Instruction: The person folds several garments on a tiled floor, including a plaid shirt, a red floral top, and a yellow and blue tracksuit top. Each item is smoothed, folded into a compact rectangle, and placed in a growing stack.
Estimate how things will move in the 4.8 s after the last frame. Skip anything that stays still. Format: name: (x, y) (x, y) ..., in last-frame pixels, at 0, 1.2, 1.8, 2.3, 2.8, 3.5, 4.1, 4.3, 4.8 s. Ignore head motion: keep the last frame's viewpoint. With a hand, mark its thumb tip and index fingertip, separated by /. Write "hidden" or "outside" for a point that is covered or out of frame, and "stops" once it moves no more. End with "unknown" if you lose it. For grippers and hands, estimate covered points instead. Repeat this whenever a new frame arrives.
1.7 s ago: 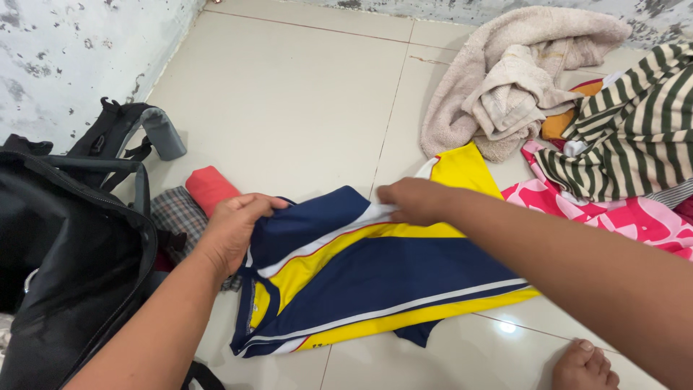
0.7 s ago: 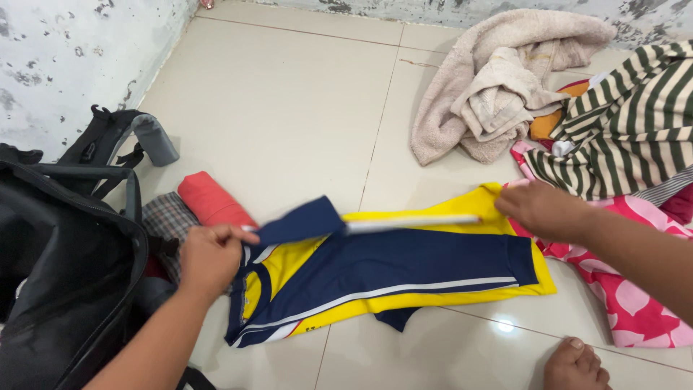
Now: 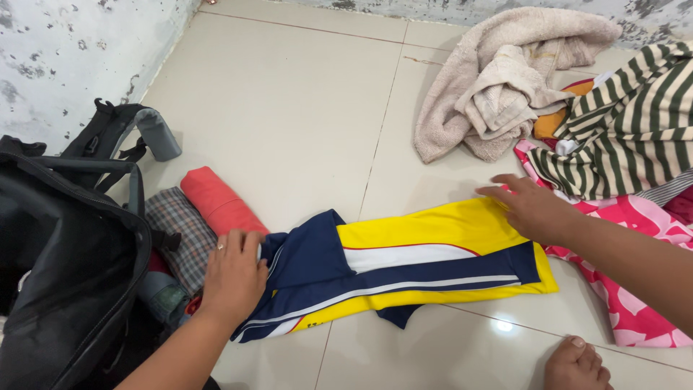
yellow and navy tracksuit top: (390, 265) (400, 266) (402, 256) (391, 257) (397, 259) (393, 259) (387, 244) stops
left hand: (262, 265)/(259, 243) (249, 240)/(250, 238) (250, 237)/(253, 223) (308, 243)/(297, 213) (316, 253)/(339, 230) (304, 268)/(304, 248) (294, 263)/(287, 225) (311, 273)/(304, 245) (301, 299)/(313, 272)
right hand: (511, 215)/(480, 189) (538, 220)/(540, 211) (518, 183)/(520, 172) (392, 212)/(387, 205) (367, 219)/(356, 204) (363, 219)/(355, 218) (418, 213)/(390, 186) (463, 197)/(451, 172) (495, 214)/(518, 229)

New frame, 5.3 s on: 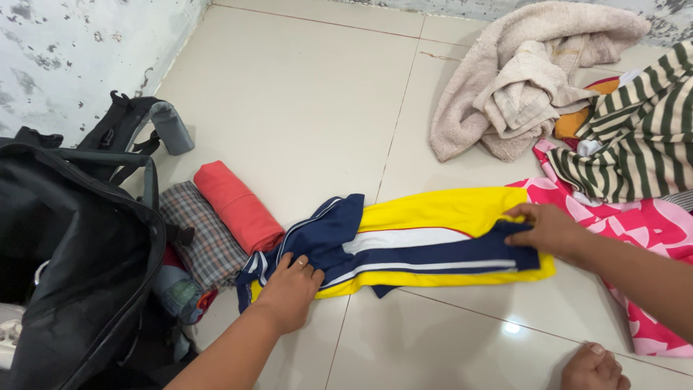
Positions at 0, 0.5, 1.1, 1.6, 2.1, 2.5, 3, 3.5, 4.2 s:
yellow and navy tracksuit top: (398, 247) (406, 261) (369, 277) (327, 273) (345, 282) (399, 263) (400, 264) (403, 260) (403, 258)
left hand: (298, 300)/(313, 279) (370, 298)/(354, 283) (386, 278)/(388, 266) (279, 251)/(298, 239) (371, 264)/(384, 245) (534, 265)/(493, 221) (314, 311)/(322, 264) (299, 330)/(317, 280) (297, 307)/(293, 274)
right hand: (508, 245)/(506, 220) (508, 231)/(497, 210) (425, 221)/(417, 218) (402, 273)/(416, 256) (417, 132)/(429, 132) (520, 167)/(486, 216) (524, 261)/(497, 212) (577, 221)/(561, 199) (563, 235)/(546, 232)

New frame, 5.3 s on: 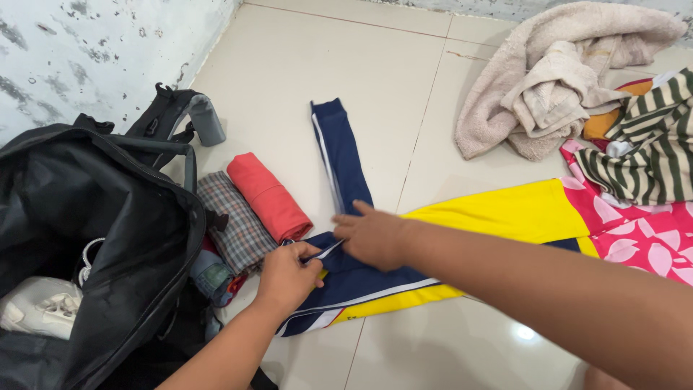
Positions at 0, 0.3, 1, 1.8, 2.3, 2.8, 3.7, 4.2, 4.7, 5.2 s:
yellow and navy tracksuit top: (428, 260) (416, 257) (425, 266) (425, 258) (426, 257) (425, 255) (439, 248) (432, 250) stops
left hand: (317, 263)/(319, 256) (302, 265)/(303, 256) (293, 271)/(295, 267) (286, 268)/(294, 249) (278, 275)/(285, 252) (290, 282)/(307, 246) (283, 268)/(292, 244) (296, 275)/(310, 243) (300, 306)/(332, 269) (295, 303)/(327, 267)
right hand: (371, 256)/(356, 251) (434, 200)/(436, 205) (564, 242)/(549, 238) (550, 246)/(525, 225) (565, 232)/(546, 209) (562, 232)/(578, 223) (566, 219)/(571, 185) (530, 232)/(525, 196) (540, 249)/(530, 223) (532, 231)/(528, 203)

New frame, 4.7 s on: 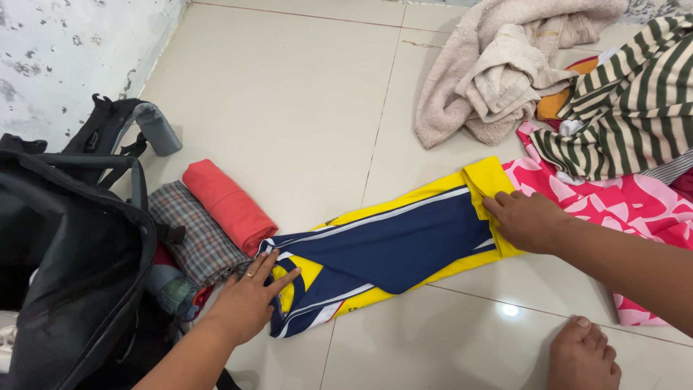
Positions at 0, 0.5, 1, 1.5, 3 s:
yellow and navy tracksuit top: (398, 245) (396, 243) (391, 243) (387, 243) (383, 243)
left hand: (267, 312)/(298, 271) (262, 310)/(293, 269) (256, 303)/(291, 264) (255, 303)/(290, 266) (248, 304)/(292, 268)
right hand: (501, 232)/(490, 206) (491, 215)/(487, 187) (480, 221)/(460, 180) (471, 224)/(445, 190) (457, 234)/(423, 187)

